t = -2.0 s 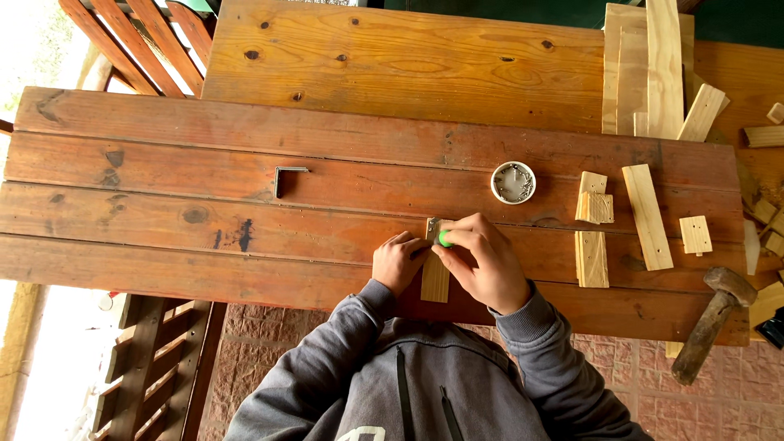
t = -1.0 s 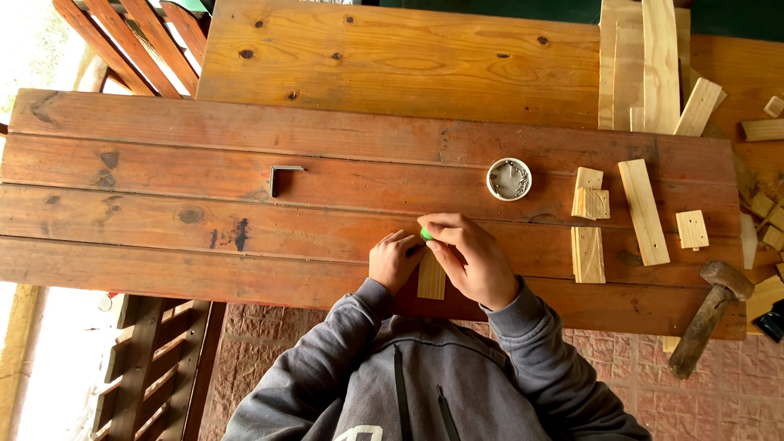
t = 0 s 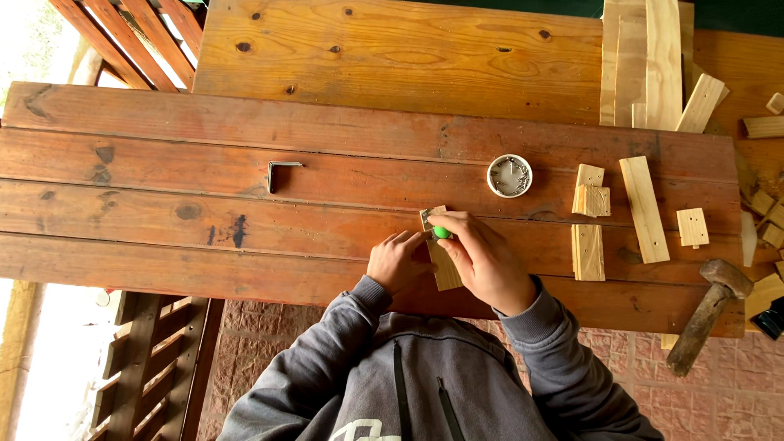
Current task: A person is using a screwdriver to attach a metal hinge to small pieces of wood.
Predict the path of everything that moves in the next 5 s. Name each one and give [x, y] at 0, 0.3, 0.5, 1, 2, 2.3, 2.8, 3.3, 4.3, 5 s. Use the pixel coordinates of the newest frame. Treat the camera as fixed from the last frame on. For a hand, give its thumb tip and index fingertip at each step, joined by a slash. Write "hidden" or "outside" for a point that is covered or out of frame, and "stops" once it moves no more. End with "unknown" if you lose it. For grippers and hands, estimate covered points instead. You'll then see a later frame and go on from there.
green and black screwdriver: [440, 232] [434, 238] [432, 235] [426, 241] [423, 236] [431, 224] [436, 231] [453, 234] [522, 268] [522, 268]
rectangular wooden slat: [442, 254] [443, 253] [442, 250] [443, 250] [440, 253] [443, 252] [442, 256] [443, 251] [409, 232] [402, 225]
small square wooden block: [598, 201] [598, 201] [598, 201] [598, 201] [598, 201] [598, 201] [598, 201] [598, 201] [598, 201] [510, 218]
left hand: [435, 271]/[430, 233] [434, 267]/[427, 235] [433, 267]/[426, 235] [437, 266]/[423, 241] [426, 263]/[415, 254] [436, 269]/[426, 238] [438, 270]/[428, 236] [436, 269]/[430, 231] [398, 261]/[387, 222] [384, 244]/[374, 197]
right hand: [439, 239]/[429, 216] [426, 246]/[431, 226] [423, 240]/[430, 223] [425, 247]/[418, 229] [417, 243]/[422, 232] [427, 233]/[431, 216] [429, 239]/[424, 220] [447, 241]/[454, 222] [581, 235]/[587, 236] [517, 231]/[528, 203]

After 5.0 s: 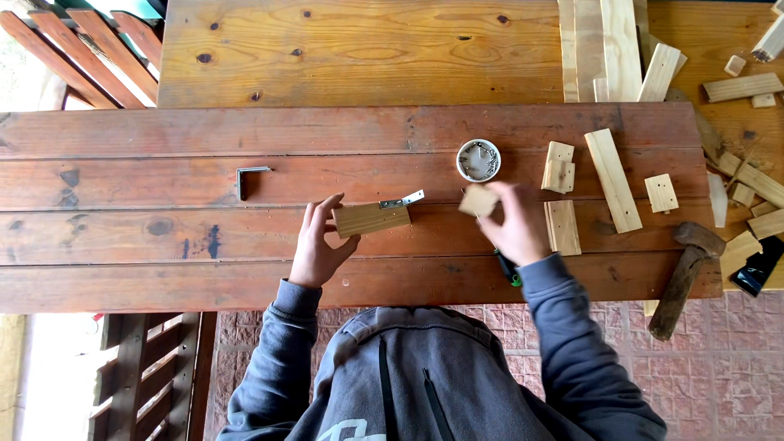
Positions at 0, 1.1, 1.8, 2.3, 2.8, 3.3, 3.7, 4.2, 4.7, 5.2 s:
rectangular wooden slat: [371, 218] [381, 214] [386, 197] stops
metal corner bracket: [403, 201] [394, 215] stops
small square wooden block: [478, 201] [403, 227] [391, 225] stops
small metal screw: hidden hidden hidden hidden hidden hidden hidden [413, 210] [397, 219] [394, 221]
left hand: [355, 239]/[340, 193] [392, 231]/[385, 196] [392, 242]/[390, 226] [393, 239]/[397, 228] [392, 239]/[401, 228] [388, 240]/[398, 230] [388, 241]/[398, 231] [391, 237]/[397, 230] [395, 235]/[395, 232] [393, 229]/[391, 228]
right hand: [487, 214]/[494, 184] [411, 234]/[405, 219] [406, 234]/[405, 231] [406, 234]/[406, 232] [406, 233]/[405, 230] [482, 154]/[483, 151] [477, 152]/[471, 143] [418, 209]/[418, 201] [401, 218]/[403, 219] [399, 224]/[397, 221]

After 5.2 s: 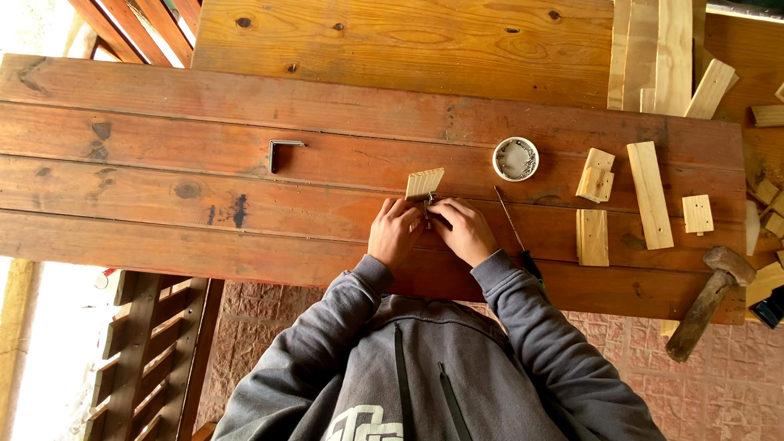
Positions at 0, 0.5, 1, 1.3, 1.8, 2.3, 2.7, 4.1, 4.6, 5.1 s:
green and black screwdriver: [522, 249] [522, 249] [522, 249] [526, 253] [469, 196] [363, 210] [361, 219] [346, 178] [348, 178] hidden
right hand: [431, 216]/[430, 212] [435, 217]/[431, 211] [490, 231]/[498, 215] [526, 281]/[533, 256] [504, 205]/[526, 177] [464, 202]/[470, 177] [455, 214]/[443, 191] [437, 204]/[440, 181] [441, 196]/[442, 180] [435, 205]/[432, 189]

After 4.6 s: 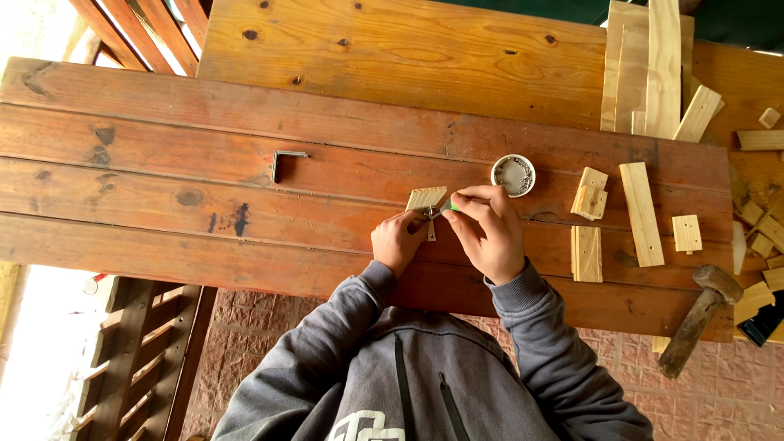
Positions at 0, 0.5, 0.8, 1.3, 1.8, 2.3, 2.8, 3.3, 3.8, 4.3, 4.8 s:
right hand: [449, 210]/[451, 195] [443, 219]/[441, 204] [443, 220]/[453, 209] [443, 217]/[438, 206] [444, 220]/[435, 208] [439, 212]/[441, 200] [447, 212]/[457, 203] [448, 224]/[441, 210] [447, 214]/[440, 202] [450, 208]/[466, 195] [453, 209]/[442, 197]

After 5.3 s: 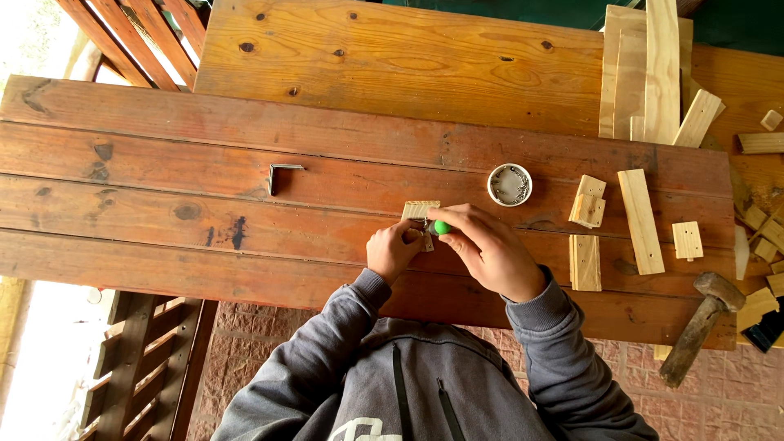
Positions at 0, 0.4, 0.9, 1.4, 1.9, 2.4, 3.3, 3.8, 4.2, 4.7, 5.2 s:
green and black screwdriver: [437, 228] [435, 223] [436, 225] [448, 213] [446, 216] [440, 218] [444, 217] [442, 215] [502, 225] [510, 256] [512, 257]
right hand: [442, 235]/[429, 217] [433, 227]/[433, 208] [439, 231]/[430, 214] [443, 218]/[458, 201] [445, 222]/[447, 205] [438, 221]/[445, 210] [448, 224]/[439, 202] [439, 219]/[444, 201] [516, 235]/[533, 218] [517, 280]/[524, 272] [522, 282]/[525, 273]

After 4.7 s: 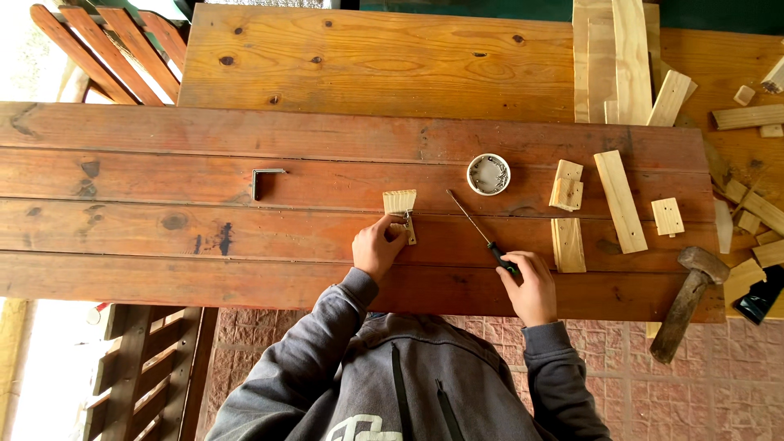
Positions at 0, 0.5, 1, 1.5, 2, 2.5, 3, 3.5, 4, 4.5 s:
small metal screw: hidden hidden hidden hidden hidden hidden hidden [436, 216] [410, 234] [410, 231]
right hand: [498, 266]/[503, 258] [502, 267]/[504, 258] [579, 233]/[582, 227] [545, 204]/[549, 200] [549, 198]/[571, 185] [496, 182]/[493, 179] [494, 172]/[496, 173] [441, 216]/[439, 210] [416, 232]/[413, 228] [414, 231]/[412, 228]

